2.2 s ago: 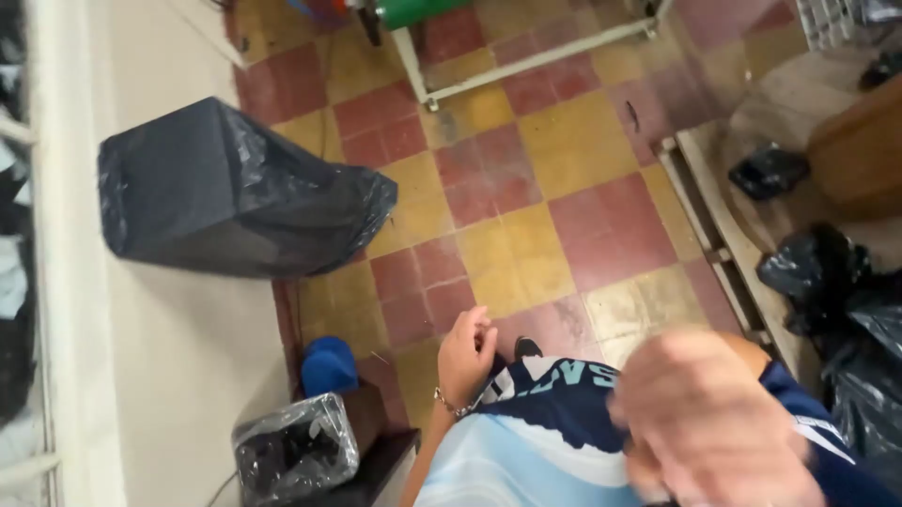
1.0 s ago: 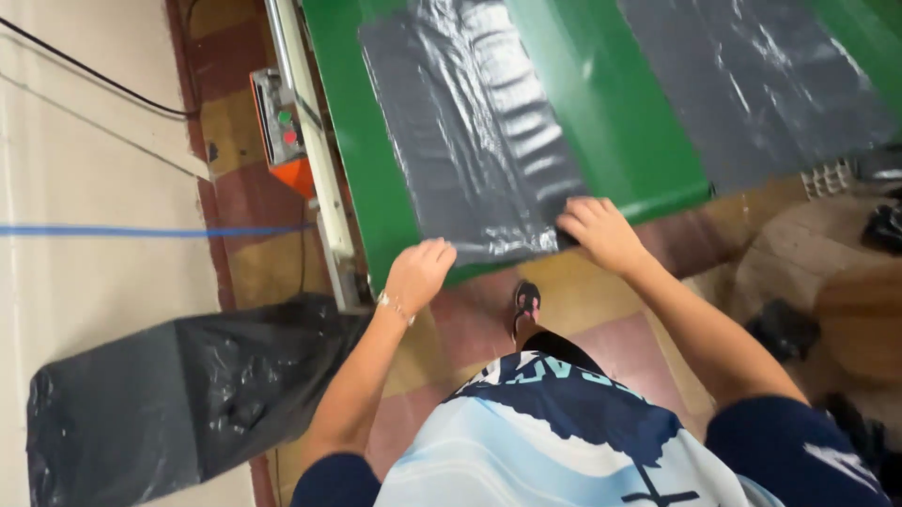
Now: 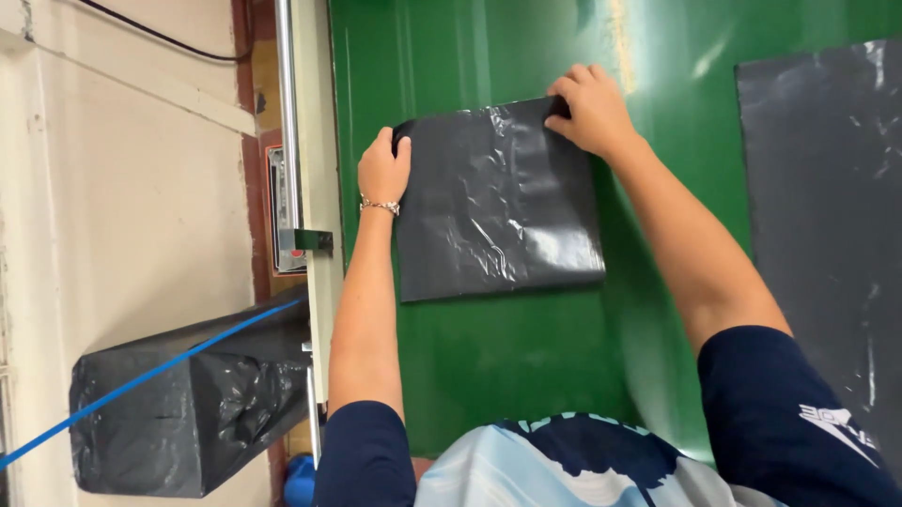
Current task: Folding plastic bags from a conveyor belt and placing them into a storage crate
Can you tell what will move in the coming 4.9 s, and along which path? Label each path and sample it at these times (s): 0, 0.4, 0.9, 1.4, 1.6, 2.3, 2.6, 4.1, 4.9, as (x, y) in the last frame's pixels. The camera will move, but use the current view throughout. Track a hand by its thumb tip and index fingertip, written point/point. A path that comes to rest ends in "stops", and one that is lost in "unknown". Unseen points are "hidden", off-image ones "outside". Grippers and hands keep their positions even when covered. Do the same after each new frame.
black plastic bag: (498, 200) (501, 198) (491, 246) (485, 248) (509, 272) (542, 277) (535, 287) (502, 286) (502, 286)
black plastic bag: (832, 232) (832, 232) (832, 232) (832, 232) (832, 232) (832, 232) (832, 232) (744, 227) (768, 272)
left hand: (403, 138)/(392, 156) (476, 178)/(481, 180) (369, 216)/(400, 215) (431, 282)/(426, 289) (461, 344)/(458, 335) (505, 253)/(492, 252) (528, 285)/(515, 259) (735, 166)/(714, 164) (696, 236)/(751, 234)
right hand: (550, 121)/(552, 93) (542, 126)/(548, 97) (569, 271)/(562, 274) (497, 296)/(478, 270) (473, 340)/(458, 317) (589, 334)/(571, 324) (711, 458)/(691, 455) outside outside

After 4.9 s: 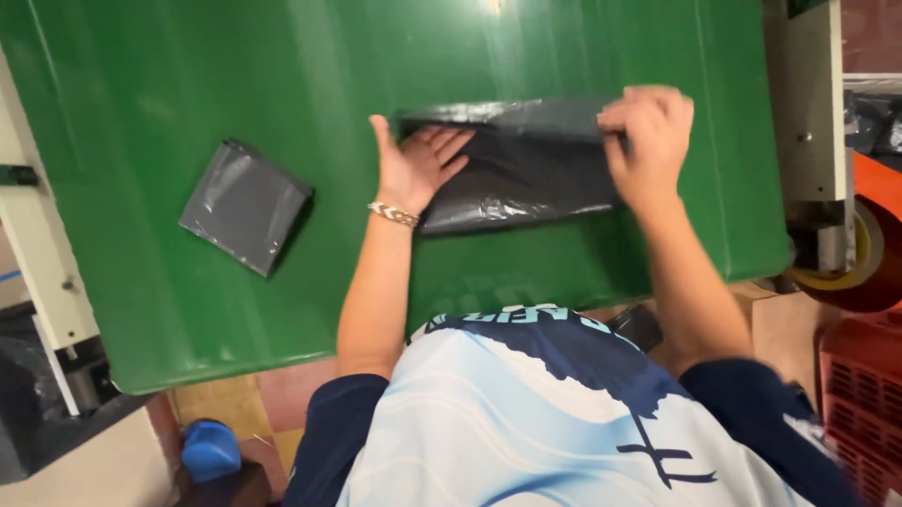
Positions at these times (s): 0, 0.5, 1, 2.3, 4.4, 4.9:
black plastic bag: (519, 162) (516, 163) (537, 169) (380, 173) hidden hidden
left hand: (370, 121)/(451, 119) (455, 211)/(413, 171) (505, 262)/(497, 253) (280, 203)/(259, 187) outside outside
right hand: (617, 130)/(605, 126) (598, 192)/(593, 198) (498, 251)/(490, 230) (364, 228)/(370, 199) unknown

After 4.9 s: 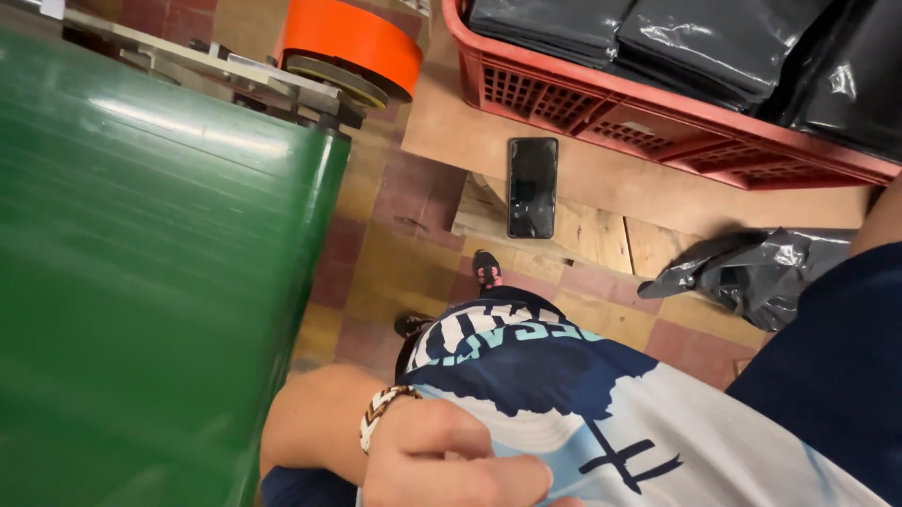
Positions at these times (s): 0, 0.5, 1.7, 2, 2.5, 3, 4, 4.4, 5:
yellow cracker: hidden (489, 319) (494, 152) (490, 151) (492, 155) (462, 245) (501, 149) stops
left hand: (516, 475)/(527, 493) (438, 304)/(431, 315) (481, 163)/(482, 163) (480, 165)/(479, 164) (476, 163)/(477, 162) (435, 266)/(437, 263) (335, 405)/(337, 421) (283, 476)/(271, 465) (265, 427)/(237, 415)

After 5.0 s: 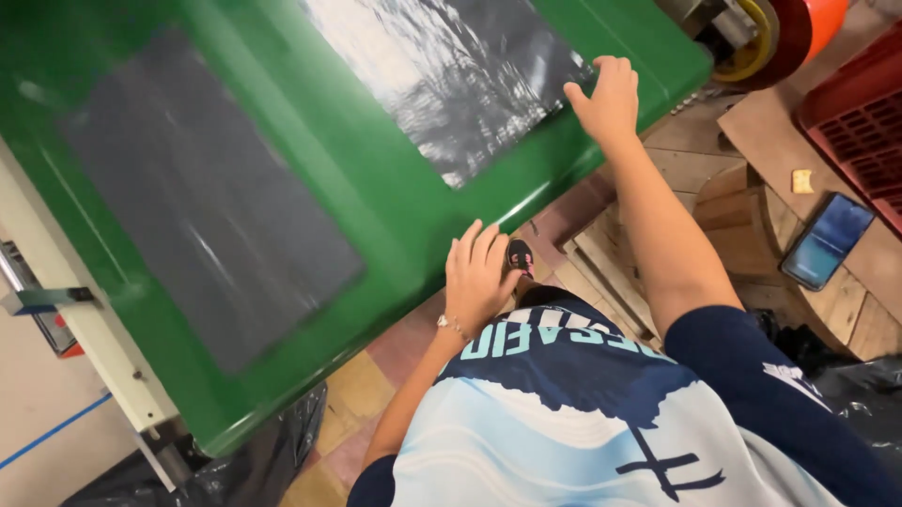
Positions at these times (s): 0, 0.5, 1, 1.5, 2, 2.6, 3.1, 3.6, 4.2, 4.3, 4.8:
black plastic bag: (444, 63) (466, 82) (479, 68) (440, 64) (444, 64) (458, 86) (457, 75) (458, 77) (494, 71) (492, 65) (487, 71)
left hand: (516, 265)/(505, 237) (518, 222)/(504, 198) (469, 197)/(472, 188) (335, 30)/(333, 38) (388, 17)/(378, 12) (347, 136)/(367, 126) (467, 98)/(428, 65) (445, 150)/(440, 152) (457, 79)/(444, 97) (458, 74)/(444, 90) (442, 296)/(392, 256)
right hand: (568, 86)/(598, 65) (588, 119)/(614, 117) (630, 75)/(604, 103) outside outside (535, 54)/(528, 45) (439, 90)/(434, 35) (462, 147)/(440, 105) (522, 87)/(516, 90) (519, 79)/(522, 81) (449, 247)/(421, 226)

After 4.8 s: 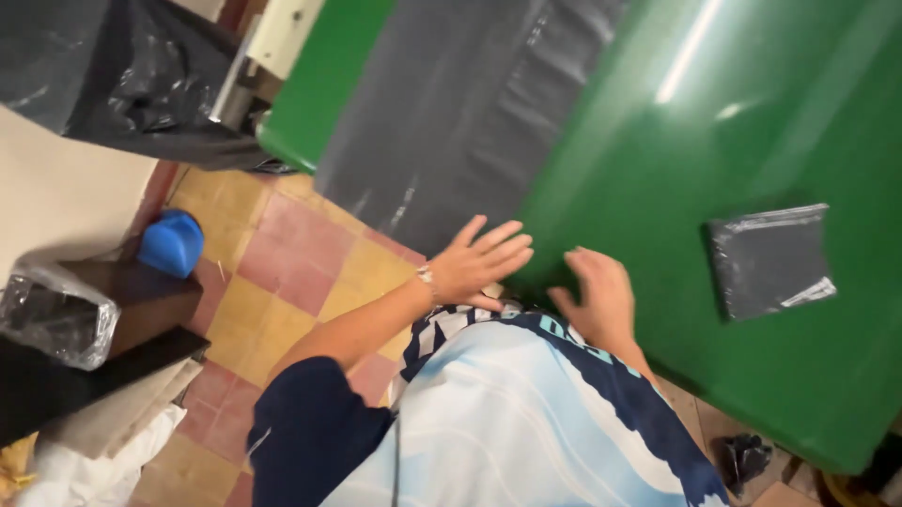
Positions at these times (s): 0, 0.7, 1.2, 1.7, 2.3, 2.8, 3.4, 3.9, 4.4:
black plastic bag: (465, 113) (474, 11) (529, 0) outside (497, 23) (496, 24) (518, 88) (545, 90) (742, 250)
left hand: (508, 310)/(532, 250) outside outside outside outside (418, 48)/(414, 42) (505, 33)/(490, 89) (531, 54)/(525, 38) (725, 205)/(720, 183)
right hand: (556, 291)/(570, 260) (551, 112)/(559, 112) outside outside (554, 79)/(548, 66) (542, 100)/(542, 82) (484, 146)/(478, 135) (541, 117)/(537, 120) (738, 282)/(800, 298)

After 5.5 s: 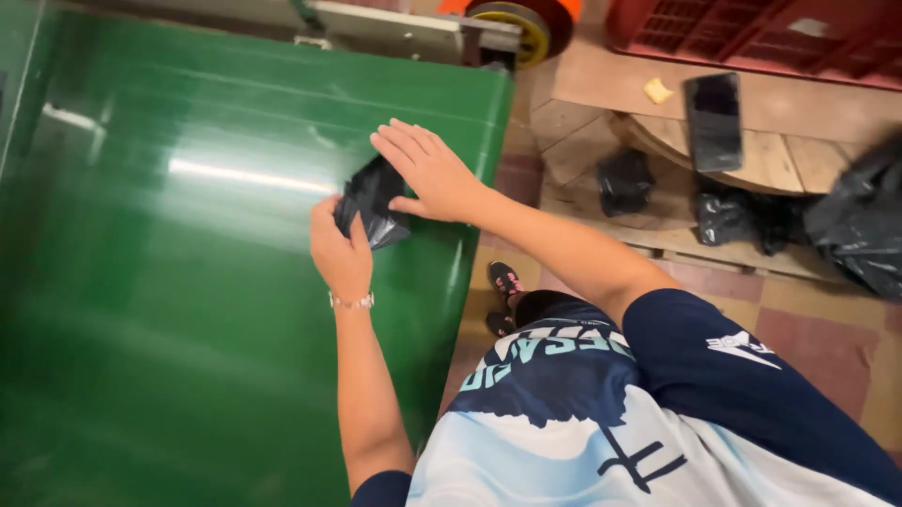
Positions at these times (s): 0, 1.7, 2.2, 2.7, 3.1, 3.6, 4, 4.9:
yellow cracker: (658, 90) (658, 90) (658, 90) (650, 103) (643, 109) (782, 212) hidden hidden
left hand: (352, 210)/(339, 199) (681, 144)/(681, 137) (697, 134)/(695, 134) (646, 111)/(628, 95) (632, 108)/(628, 109) (778, 238)/(749, 245) outside outside

